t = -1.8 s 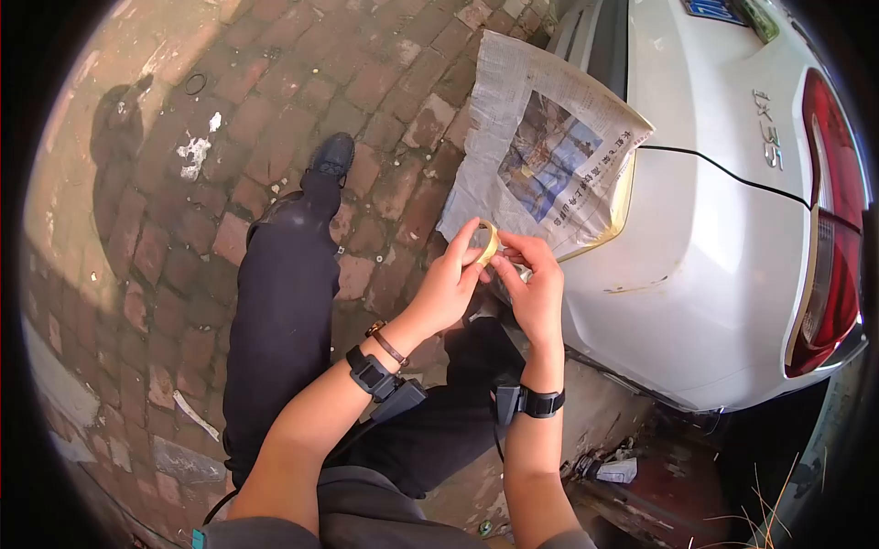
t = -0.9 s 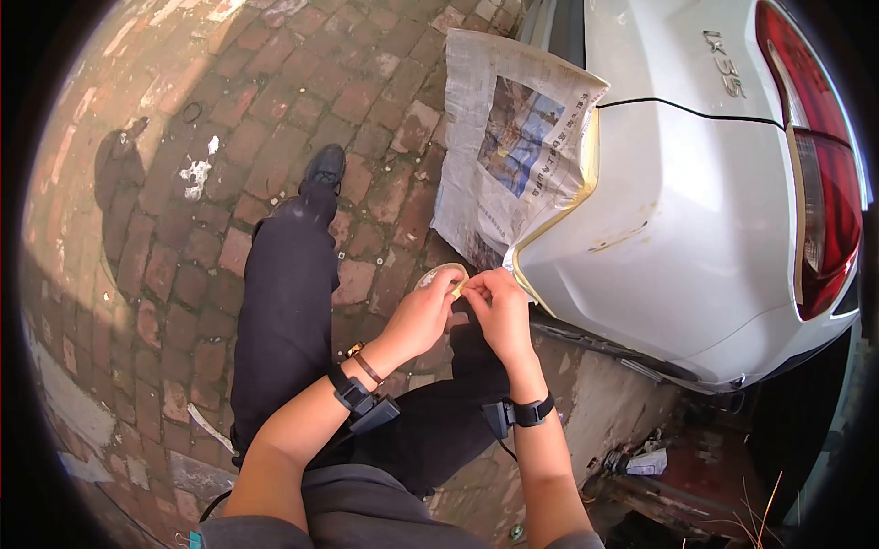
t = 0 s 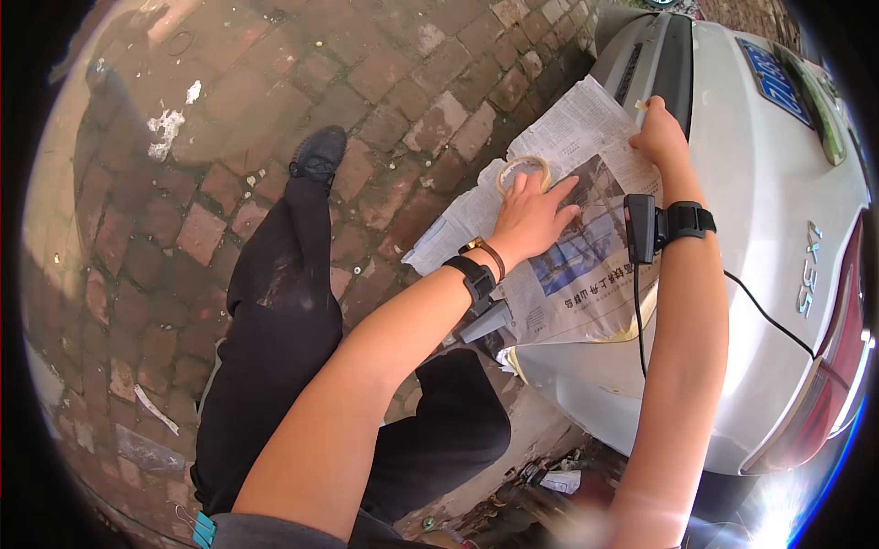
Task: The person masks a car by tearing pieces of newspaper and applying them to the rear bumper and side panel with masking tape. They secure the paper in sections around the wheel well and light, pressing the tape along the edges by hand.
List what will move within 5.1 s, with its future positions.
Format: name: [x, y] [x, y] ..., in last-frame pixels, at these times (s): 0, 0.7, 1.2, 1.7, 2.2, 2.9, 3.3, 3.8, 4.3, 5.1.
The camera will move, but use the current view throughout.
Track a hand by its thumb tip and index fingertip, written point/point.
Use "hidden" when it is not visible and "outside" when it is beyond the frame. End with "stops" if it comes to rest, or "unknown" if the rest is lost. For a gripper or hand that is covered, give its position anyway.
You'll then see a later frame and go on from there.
thin yellow masking tape roll: [523, 177] [538, 157] [500, 172] [460, 198] [488, 214] [466, 480] [455, 459] [467, 407] [509, 352] [503, 335]
large newspaper sheet with blue photo: [566, 231] [582, 239] [575, 239] [580, 240] [567, 241] stops
left hand: [566, 212]/[572, 177] [590, 188]/[587, 152] [551, 176]/[540, 159] [496, 189]/[482, 181] [494, 229]/[484, 190] [446, 490]/[474, 465] [448, 457]/[454, 451] [459, 372]/[457, 371] [525, 337]/[512, 323] [521, 339]/[511, 320]
right hand: [640, 137]/[646, 105] [626, 125]/[640, 121] [630, 127]/[656, 118] [633, 124]/[650, 120] [659, 280]/[651, 267] [467, 492]/[479, 486] [456, 469]/[459, 469] [485, 431]/[487, 434] [506, 372]/[508, 374] [518, 346]/[513, 346]

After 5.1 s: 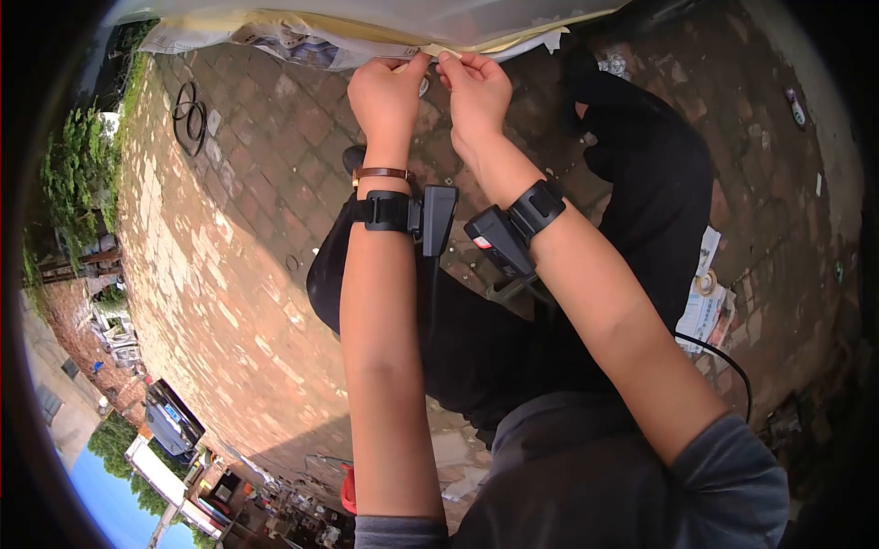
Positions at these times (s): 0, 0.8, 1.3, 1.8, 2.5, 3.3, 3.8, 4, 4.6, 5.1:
thin yellow masking tape roll: [419, 80] [427, 87] [425, 86] [423, 88] [428, 172] [489, 245] [514, 259] [510, 260] [515, 264] [528, 264]
left hand: [425, 54]/[407, 64] [431, 46]/[411, 73] [428, 48]/[401, 72] [432, 50]/[405, 69] [407, 140]/[415, 136] [494, 249]/[479, 226] [517, 268]/[505, 243] [515, 269]/[501, 246] [521, 263]/[507, 241] [533, 265]/[523, 243]
right hand: [443, 54]/[454, 56] [441, 48]/[454, 54] [440, 54]/[451, 60] [442, 49]/[452, 69] [451, 68]/[443, 69] [496, 242]/[498, 235] [526, 157]/[525, 151] [537, 65]/[537, 43] [519, 270]/[518, 258] [536, 258]/[537, 254]

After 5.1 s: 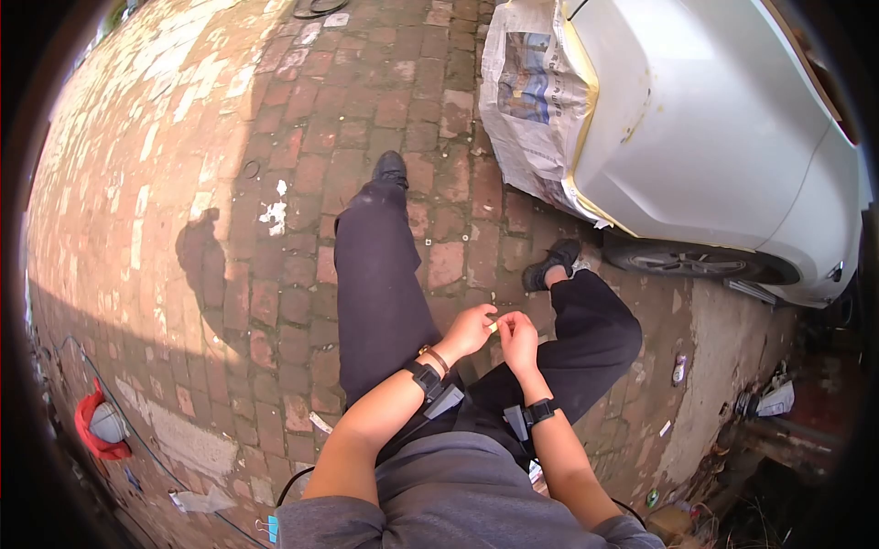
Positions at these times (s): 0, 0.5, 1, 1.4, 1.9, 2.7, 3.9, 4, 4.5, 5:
thin yellow masking tape roll: [490, 325] [506, 272] [474, 130] [495, 99] [497, 94] [492, 113] [472, 99] [484, 103] [477, 126] [484, 127]
large newspaper sheet with blue photo: [529, 88] [529, 88] [529, 88] [538, 88] [540, 82] [522, 71] [500, 82] stops
left hand: [492, 327]/[494, 311] [507, 266]/[508, 262] [464, 111]/[468, 109] [517, 97]/[518, 73] [523, 96]/[518, 72] [494, 118]/[479, 105] [465, 88]/[470, 88] [468, 90]/[474, 90] [499, 124]/[480, 101] [509, 128]/[493, 101]
right hand: [502, 323]/[504, 321] [519, 265]/[519, 271] [485, 67]/[492, 63] [520, 59]/[524, 57] [532, 57]/[529, 48] [501, 94]/[500, 92] [471, 69]/[473, 67] [467, 74]/[470, 71] [501, 86]/[507, 84] [497, 89]/[503, 83]

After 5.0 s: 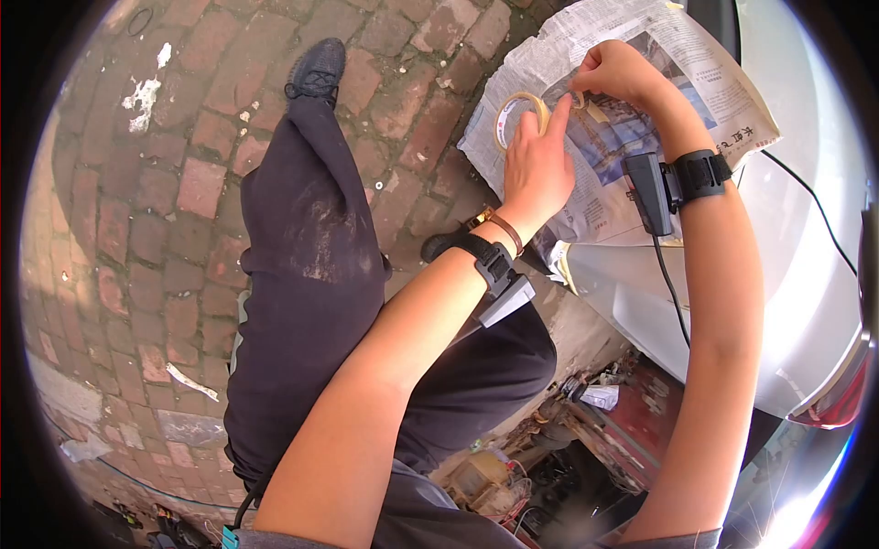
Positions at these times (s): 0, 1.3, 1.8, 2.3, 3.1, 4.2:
thin yellow masking tape roll: [522, 121] [538, 117] [538, 113] [539, 109] [548, 112] [576, 87]
large newspaper sheet with blue photo: [618, 117] [625, 115] [626, 116] [626, 111] [629, 112] [632, 139]
left hand: [555, 152]/[563, 99] [568, 152]/[586, 108] [565, 147]/[586, 109] [565, 144]/[587, 104] [578, 147]/[594, 106] [579, 97]/[577, 68]
right hand: [577, 85]/[591, 84] [593, 84]/[594, 93] [597, 81]/[599, 86] [606, 86]/[605, 68] [612, 76]/[614, 52] [595, 83]/[596, 77]

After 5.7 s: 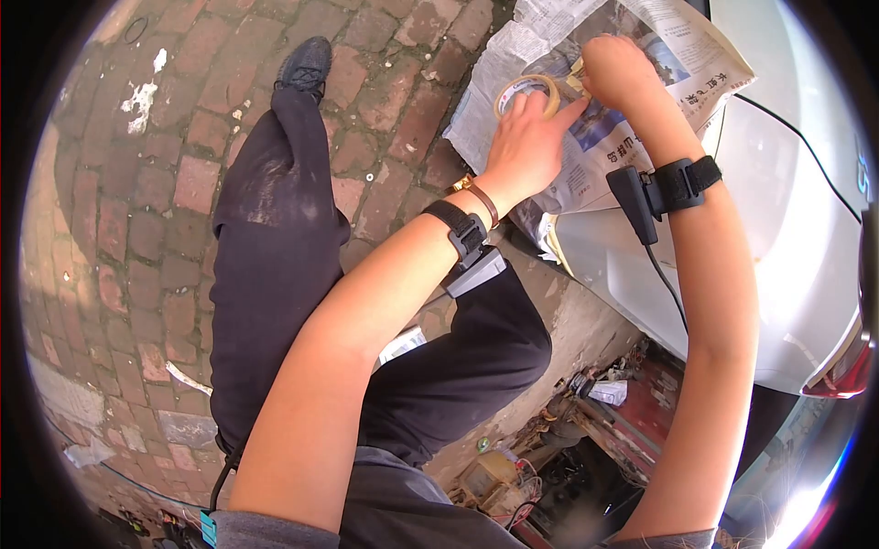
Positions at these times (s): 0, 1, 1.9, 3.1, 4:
thin yellow masking tape roll: [527, 99] [525, 106] [475, 410] [506, 449] [551, 363]
large newspaper sheet with blue photo: [604, 91] [597, 81] [495, 8] stops
torn newspaper strip with green photo: hidden hidden hidden [500, 460] [427, 371]
left hand: [550, 137]/[583, 103] [541, 147]/[575, 105] [466, 419]/[482, 385] [492, 458]/[508, 446] [548, 375]/[562, 361]
right hand: [593, 76]/[596, 66] [597, 290]/[599, 299] [487, 423]/[494, 407] [486, 466]/[488, 467] [415, 375]/[410, 380]

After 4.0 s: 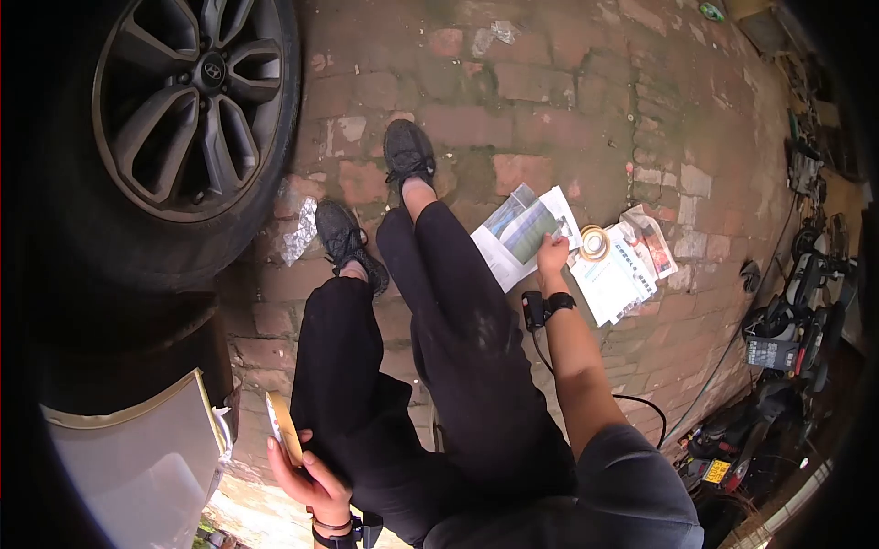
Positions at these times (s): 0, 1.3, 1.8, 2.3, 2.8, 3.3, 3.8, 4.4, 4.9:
thin yellow masking tape roll: [283, 428] outside [254, 515] [254, 387] [243, 411] hidden hidden outside [313, 539]
torn newspaper strip with green photo: [525, 235] hidden outside [232, 434] [166, 434] [147, 389] [164, 412] outside outside

